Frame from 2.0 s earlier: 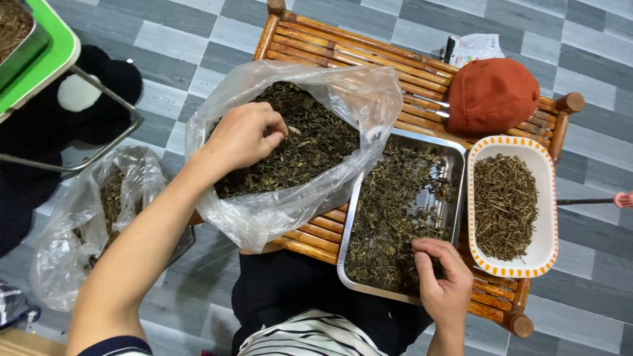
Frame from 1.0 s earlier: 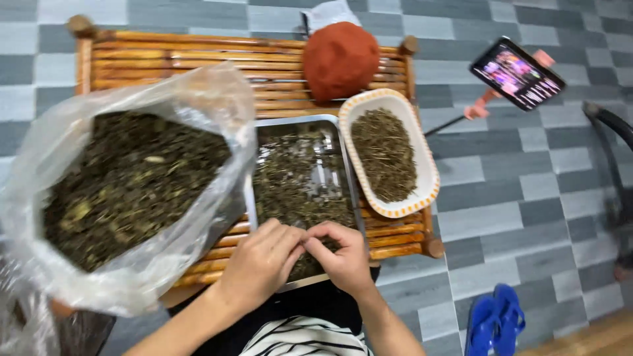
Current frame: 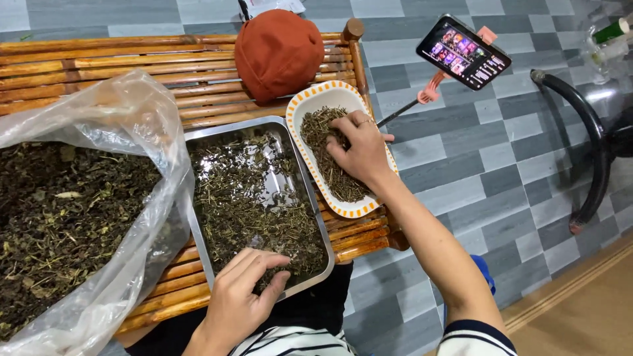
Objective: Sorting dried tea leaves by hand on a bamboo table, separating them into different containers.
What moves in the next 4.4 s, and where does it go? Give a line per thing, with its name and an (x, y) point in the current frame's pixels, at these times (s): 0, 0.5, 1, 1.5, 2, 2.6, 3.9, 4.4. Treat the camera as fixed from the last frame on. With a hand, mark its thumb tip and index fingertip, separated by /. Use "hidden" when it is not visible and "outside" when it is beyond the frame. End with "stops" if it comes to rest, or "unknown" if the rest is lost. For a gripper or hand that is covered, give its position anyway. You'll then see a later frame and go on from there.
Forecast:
left hand: (287, 277)/(287, 263) (293, 278)/(291, 269) (291, 282)/(289, 274) (292, 286)/(290, 279) (288, 299)/(289, 292) (290, 301)/(290, 294) (301, 276)/(259, 209) (232, 266)/(210, 224)
right hand: (333, 140)/(334, 125) (354, 124)/(350, 120) (353, 123)/(349, 122) (316, 153)/(321, 127) (331, 138)/(331, 124) (343, 125)/(346, 109) (331, 155)/(340, 133) (243, 249)/(240, 194)

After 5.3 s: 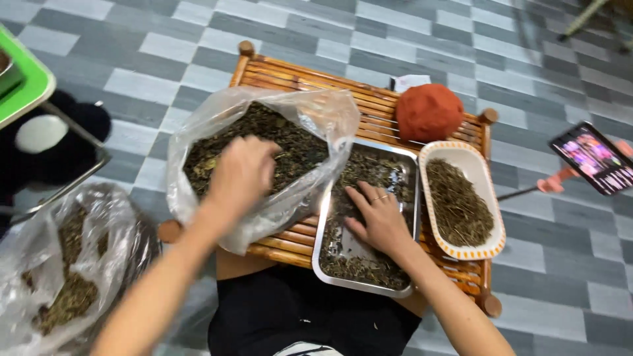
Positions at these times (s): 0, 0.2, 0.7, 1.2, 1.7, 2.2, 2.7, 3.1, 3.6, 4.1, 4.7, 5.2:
left hand: (269, 161)/(275, 149) (251, 152)/(251, 143) (256, 138)/(251, 141) (404, 186)/(398, 182) (376, 165)/(381, 160) (260, 168)/(258, 162) (258, 161)/(253, 163) (248, 154)/(245, 153) (254, 160)/(255, 159) (245, 160)/(249, 159) (354, 173)/(372, 157) (473, 200)/(488, 190)
right hand: (346, 220)/(346, 188) (350, 208)/(347, 186) (350, 212)/(347, 192) (357, 216)/(358, 205) (353, 221)/(352, 200) (353, 220)/(349, 203) (351, 220)/(348, 205) (352, 219)/(349, 204) (352, 221)/(347, 205) (351, 213)/(352, 198) (357, 209)/(366, 207) (354, 228)/(359, 204)

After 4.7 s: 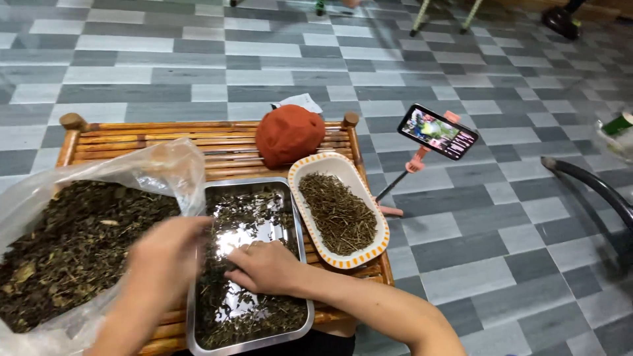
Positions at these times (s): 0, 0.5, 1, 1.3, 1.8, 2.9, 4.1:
handful of dried tea leaves: hidden hidden hidden (225, 281) (233, 295) (236, 291) (244, 292)
left hand: (199, 242)/(211, 218) (335, 217)/(347, 202) (222, 298)/(214, 269) (208, 294)/(199, 264) (213, 269)/(229, 267) (209, 280)/(230, 266) (221, 285)/(242, 262)
right hand: (230, 271)/(241, 265) (238, 291)/(235, 262) (239, 318)/(224, 274) (238, 286)/(236, 275) (217, 302)/(212, 293) (233, 308)/(216, 279) (245, 264)/(241, 263)

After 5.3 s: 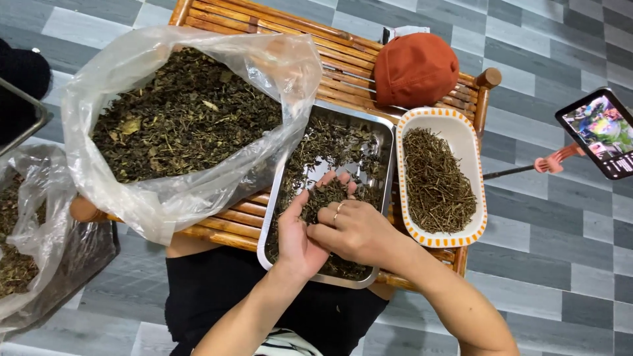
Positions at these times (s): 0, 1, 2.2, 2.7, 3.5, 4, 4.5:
handful of dried tea leaves: (324, 202) (327, 214) (331, 212) (333, 209) (333, 209) (333, 218) (329, 213)
left hand: (303, 189)/(332, 172) (314, 197)/(329, 182) (311, 193)/(333, 188) (317, 192)/(333, 183) (319, 189)/(339, 175) (318, 203)/(338, 192) (320, 181)/(346, 162)
right hand: (310, 232)/(319, 233) (437, 152)/(432, 149) (325, 230)/(320, 221) (353, 213)/(354, 218) (432, 177)/(429, 181) (317, 249)/(334, 194) (319, 236)/(326, 189)

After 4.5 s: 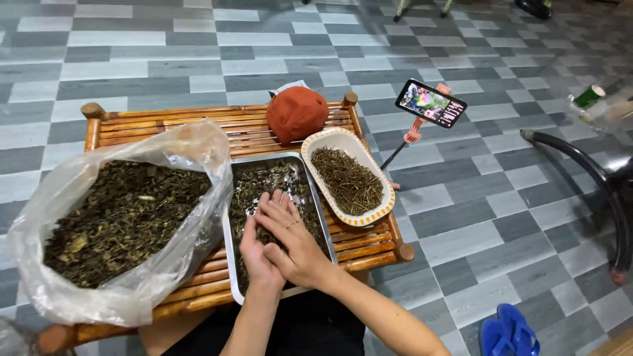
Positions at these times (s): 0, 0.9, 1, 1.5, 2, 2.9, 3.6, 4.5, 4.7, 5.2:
handful of dried tea leaves: (267, 233) (278, 235) (279, 236) (284, 237) (286, 236) (204, 198) hidden hidden hidden hidden
left hand: (251, 214)/(267, 192) (259, 222)/(276, 213) (261, 222)/(279, 213) (264, 224)/(278, 207) (277, 216)/(293, 207) (194, 169)/(205, 176) (87, 189)/(100, 186) (105, 240)/(101, 219) (97, 237)/(95, 216) (105, 229)/(105, 217)
right hand: (262, 250)/(254, 215) (269, 213)/(261, 197) (269, 215)/(261, 199) (306, 216)/(299, 200) (311, 217)/(294, 207) (200, 174)/(198, 188) (140, 187)/(135, 173) (154, 198)/(146, 193) (153, 196)/(152, 194) (161, 191)/(164, 193)

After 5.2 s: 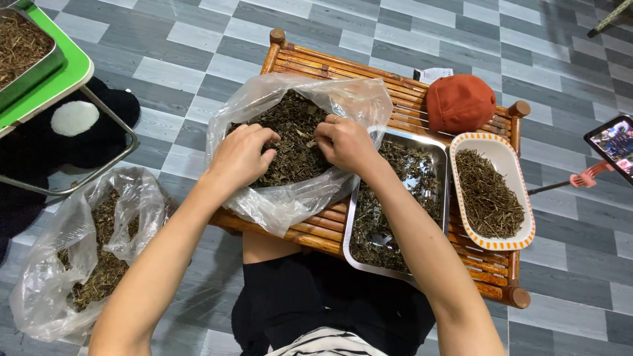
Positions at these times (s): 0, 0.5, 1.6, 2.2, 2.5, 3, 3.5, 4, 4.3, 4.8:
left hand: (271, 151)/(274, 141) (305, 161)/(307, 159) (266, 171)/(264, 169) (269, 162)/(260, 164) (274, 161)/(265, 165) (333, 211)/(334, 214) (421, 259)/(419, 259) (412, 263)/(412, 261) (420, 259)/(417, 260) (420, 256)/(425, 253)
right hand: (319, 138)/(320, 140) (324, 165)/(322, 171) (458, 228)/(463, 220) (438, 251)/(439, 240) (423, 252)/(422, 243) (388, 248)/(385, 238) (420, 258)/(418, 253) (416, 259)/(414, 260) (420, 254)/(412, 252) (421, 258)/(420, 256)

